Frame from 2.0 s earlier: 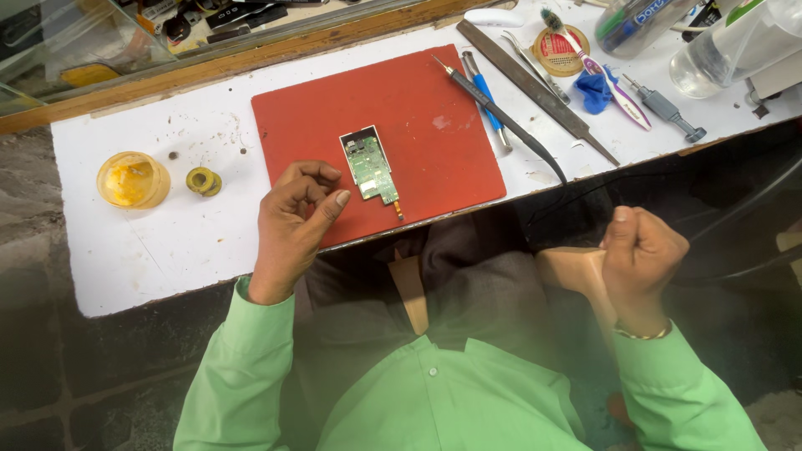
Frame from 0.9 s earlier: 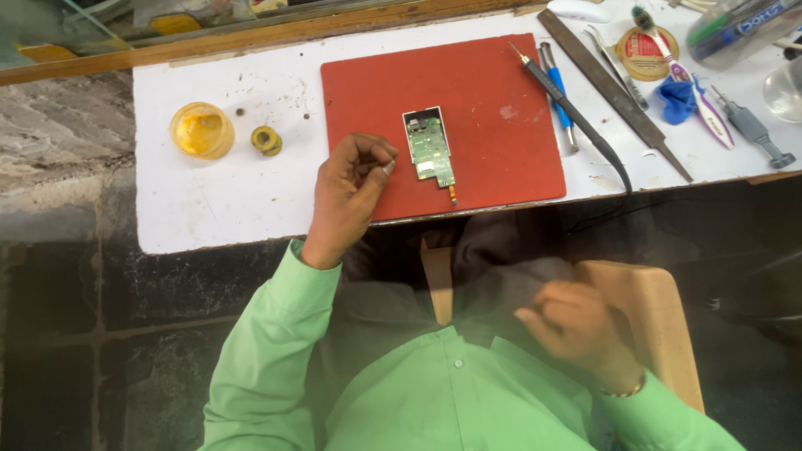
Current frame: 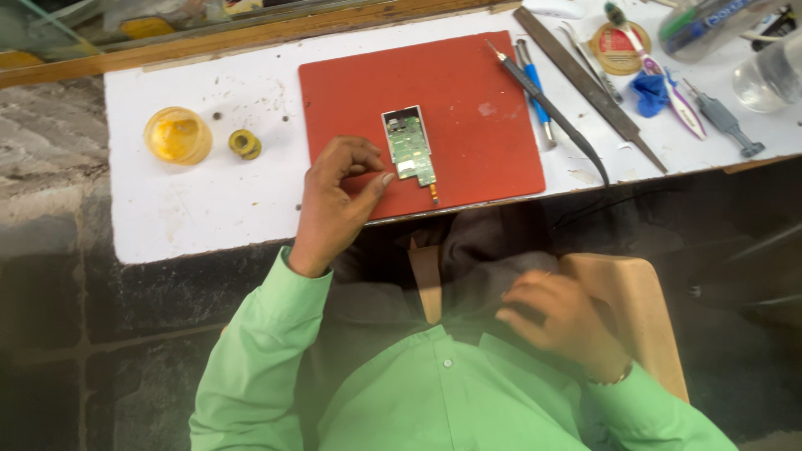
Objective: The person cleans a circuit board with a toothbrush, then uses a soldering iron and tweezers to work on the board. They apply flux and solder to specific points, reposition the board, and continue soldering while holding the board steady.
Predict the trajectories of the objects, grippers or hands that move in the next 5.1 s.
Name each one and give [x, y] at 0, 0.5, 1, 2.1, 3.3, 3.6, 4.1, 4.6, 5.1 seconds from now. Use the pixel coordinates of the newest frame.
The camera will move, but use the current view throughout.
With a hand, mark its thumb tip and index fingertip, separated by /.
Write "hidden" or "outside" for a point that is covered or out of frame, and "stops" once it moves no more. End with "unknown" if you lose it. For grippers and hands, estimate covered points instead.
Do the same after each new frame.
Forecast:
left hand: [385, 176]/[374, 166] [417, 176]/[407, 169] [417, 182]/[406, 173] [546, 353]/[540, 310] [407, 286]/[496, 265] [411, 265]/[488, 281] [428, 366]/[460, 273] [421, 348]/[472, 280] [416, 255]/[517, 261]
right hand: [503, 315]/[510, 301] outside outside [533, 326]/[524, 310] [472, 441]/[462, 333] [473, 448]/[453, 358] [449, 432]/[426, 327] [439, 405]/[421, 303] [470, 339]/[470, 315]

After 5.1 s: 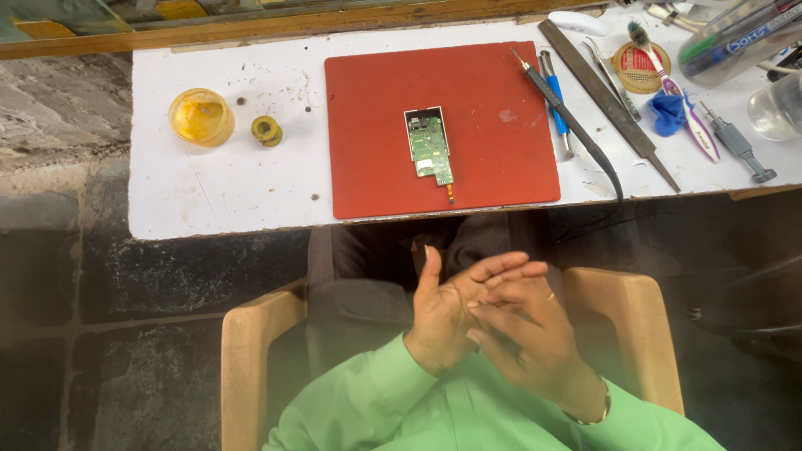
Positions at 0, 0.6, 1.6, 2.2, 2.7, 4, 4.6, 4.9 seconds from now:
small metal SIM socket: hidden [510, 230] [508, 127] [503, 128] [502, 128] [506, 134] [502, 138] [489, 150]
left hand: [420, 247]/[520, 260] [489, 238]/[507, 226] [400, 171]/[397, 161] [401, 172]/[397, 163] [402, 175]/[396, 165] [409, 177]/[391, 147] [431, 167]/[407, 112] [434, 164]/[411, 109]
right hand: [467, 334]/[471, 310] [524, 246]/[514, 234] [515, 130]/[515, 111] [509, 130]/[512, 115] [507, 142]/[511, 127] [506, 146]/[514, 123] [501, 144]/[506, 133] [494, 154]/[496, 141]

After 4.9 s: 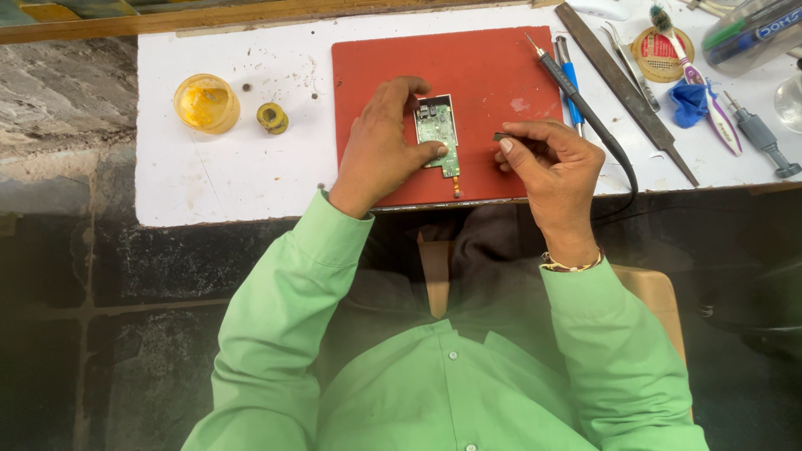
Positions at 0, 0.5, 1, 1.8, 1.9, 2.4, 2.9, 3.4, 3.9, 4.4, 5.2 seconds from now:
green phone circuit board: [437, 134] [438, 135] [449, 135] [461, 123] [462, 122] [457, 124] stops
small metal SIM socket: [501, 137] [496, 142] [495, 146] [472, 148] [471, 148] [469, 151] [464, 151] [466, 153] [464, 153] [467, 152] [471, 153]
left hand: [444, 150]/[422, 92] [446, 145]/[422, 101] [454, 131]/[439, 80] [463, 121]/[454, 72] [464, 135]/[456, 73] [464, 152]/[454, 68] [463, 152]/[454, 77] [439, 141]/[453, 75] [437, 146]/[451, 74] [436, 143]/[448, 71] [439, 144]/[460, 72]
right hand: [506, 141]/[508, 127] [501, 147]/[504, 132] [504, 147]/[504, 137] [478, 147]/[484, 139] [478, 147]/[483, 145] [480, 150]/[480, 144] [473, 151]/[477, 141] [475, 149]/[479, 141] [475, 151]/[478, 143] [477, 150]/[481, 143] [482, 151]/[484, 137]

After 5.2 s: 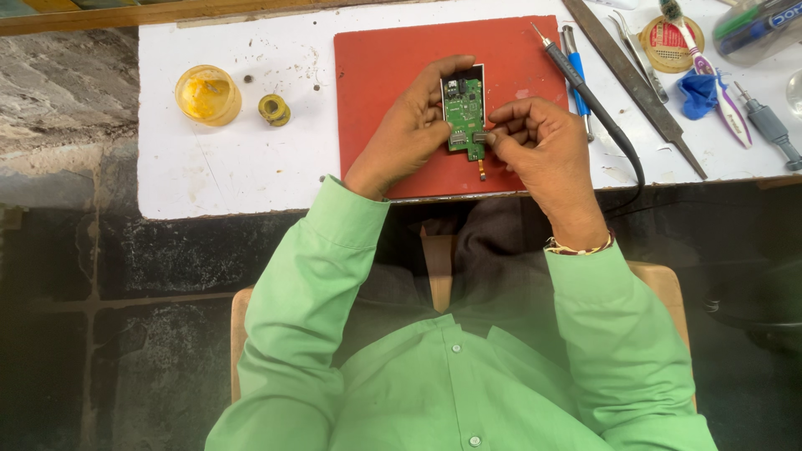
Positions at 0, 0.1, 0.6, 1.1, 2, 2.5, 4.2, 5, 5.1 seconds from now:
green phone circuit board: [464, 110] [464, 111] [463, 114] [471, 98] [486, 107] [479, 108] [490, 106] stops
small metal SIM socket: [480, 138] [478, 138] [474, 146] [468, 132] hidden hidden [381, 68] stops
round tub of yellow flux: [208, 95] [208, 95] [208, 95] [208, 95] [208, 95] [208, 95] [208, 95] [369, 109] [379, 112]
gray precision screwdriver: [768, 125] [768, 125] [768, 125] [768, 125] [768, 125] [768, 125] hidden [469, 160] [455, 153]
left hand: [447, 129]/[469, 55] [451, 130]/[471, 59] [473, 145]/[473, 67] [462, 132]/[464, 52] [467, 122]/[496, 79] [438, 109]/[440, 82] [246, 132]/[162, 83] [401, 134]/[329, 57] [407, 138]/[342, 59]
right hand: [491, 135]/[493, 122] [488, 137]/[491, 123] [485, 143]/[483, 141] [477, 140]/[481, 130] [473, 141]/[478, 135] [499, 95]/[499, 83] outside [453, 157]/[463, 117] [431, 149]/[443, 106]

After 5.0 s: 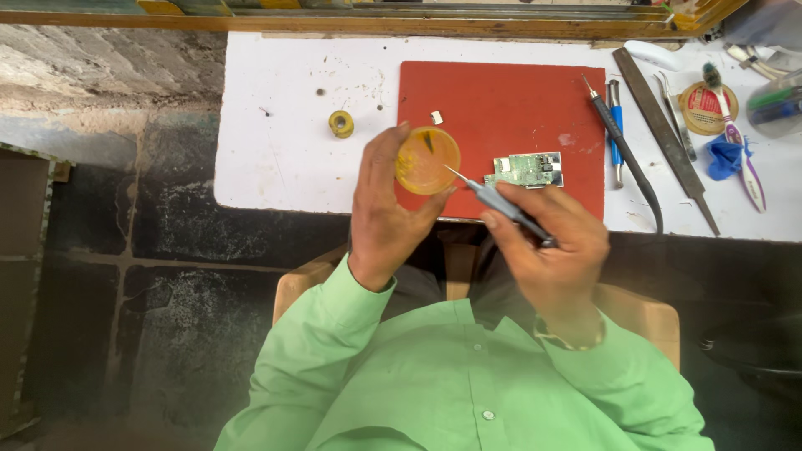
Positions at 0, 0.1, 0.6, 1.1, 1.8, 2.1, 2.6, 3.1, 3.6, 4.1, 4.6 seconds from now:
round tub of yellow flux: [427, 160] [435, 165] [445, 174] [398, 151] [426, 167] [435, 175] [433, 171] [291, 122] [300, 116] stops
gray precision screwdriver: [501, 205] [490, 199] [488, 195] [509, 190] [497, 194] [496, 193] [514, 196] [569, 219] [555, 222] [543, 207] [539, 204]
left hand: [450, 184]/[405, 123] [455, 189]/[415, 127] [460, 201]/[429, 137] [421, 179]/[371, 127] [437, 194]/[414, 130] [439, 205]/[430, 139] [438, 205]/[422, 138] [319, 141]/[259, 105] [473, 199]/[465, 173] [488, 190]/[485, 174] [489, 190]/[489, 172]
right hand: [492, 214]/[506, 185] [476, 206]/[491, 176] [470, 197]/[483, 171] [512, 197]/[509, 178] [498, 208]/[500, 200] [501, 206]/[490, 198] [529, 200]/[522, 185] [563, 227]/[576, 210] [542, 227]/[555, 213] [536, 217]/[548, 204] [534, 212]/[543, 202]

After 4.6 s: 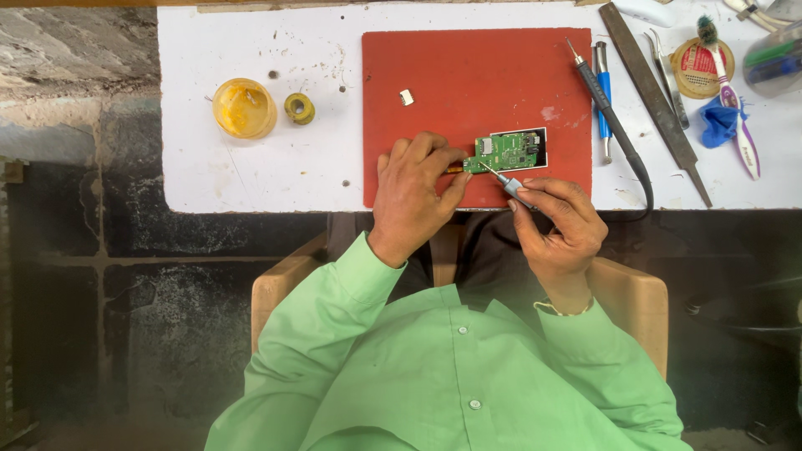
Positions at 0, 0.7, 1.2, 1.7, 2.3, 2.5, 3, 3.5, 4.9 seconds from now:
right hand: [515, 199]/[524, 189] [516, 200]/[523, 188] [523, 203]/[532, 190] [522, 202]/[532, 191] [523, 206]/[533, 195] [524, 202]/[531, 188] [520, 196]/[531, 181] [526, 190]/[532, 174] [540, 190]/[541, 175]

